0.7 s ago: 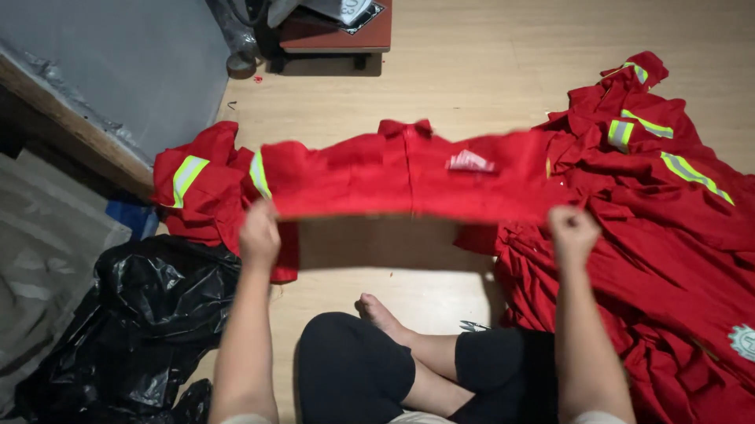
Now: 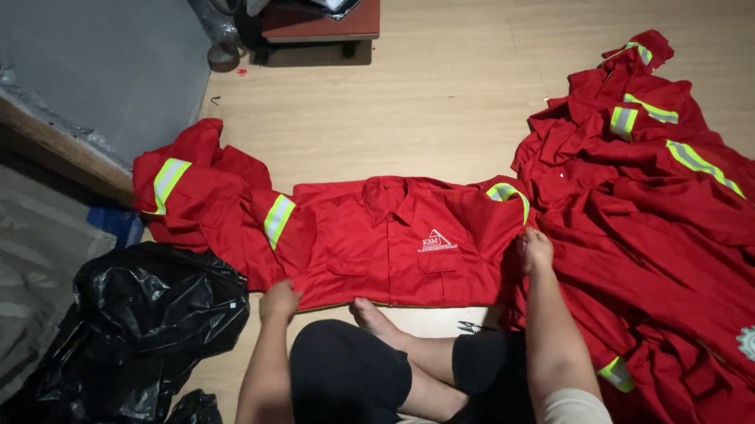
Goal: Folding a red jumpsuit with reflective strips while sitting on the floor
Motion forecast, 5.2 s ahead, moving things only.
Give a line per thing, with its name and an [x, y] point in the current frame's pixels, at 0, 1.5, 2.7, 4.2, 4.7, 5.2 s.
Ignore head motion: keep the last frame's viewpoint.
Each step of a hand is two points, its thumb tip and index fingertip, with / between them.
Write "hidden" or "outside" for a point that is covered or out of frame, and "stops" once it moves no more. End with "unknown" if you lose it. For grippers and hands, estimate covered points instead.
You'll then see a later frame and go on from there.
left hand: [302, 292]/[295, 287] [378, 259]/[375, 260] [385, 270]/[379, 267] [357, 260]/[309, 247] [304, 247]/[312, 247] [342, 272]/[322, 270]
right hand: [525, 226]/[524, 227] [433, 276]/[439, 281] [576, 225]/[590, 238] [427, 281]/[428, 254] [503, 245]/[504, 242] [481, 266]/[483, 253]

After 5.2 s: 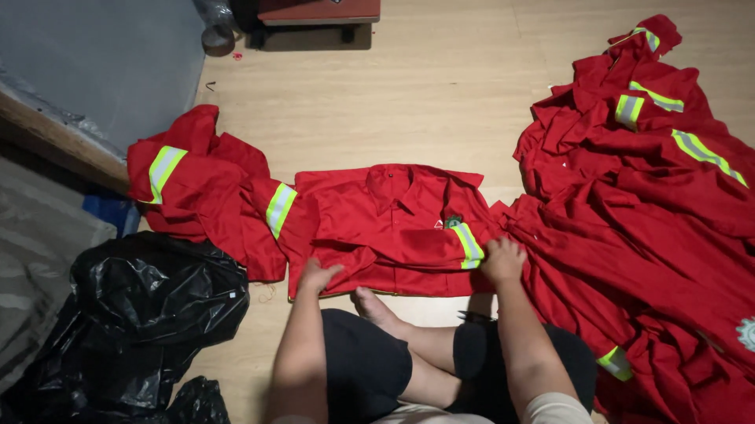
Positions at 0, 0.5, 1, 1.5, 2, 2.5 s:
left hand: [347, 266]/[326, 263] [295, 246]/[284, 234] [320, 246]/[302, 251] [286, 263]/[291, 250] [323, 231]/[292, 230] [330, 260]/[330, 259]
right hand: [487, 260]/[489, 247] [492, 241]/[488, 237] [460, 220]/[454, 216] [473, 201]/[470, 198] [448, 246]/[454, 242] [494, 247]/[488, 242]

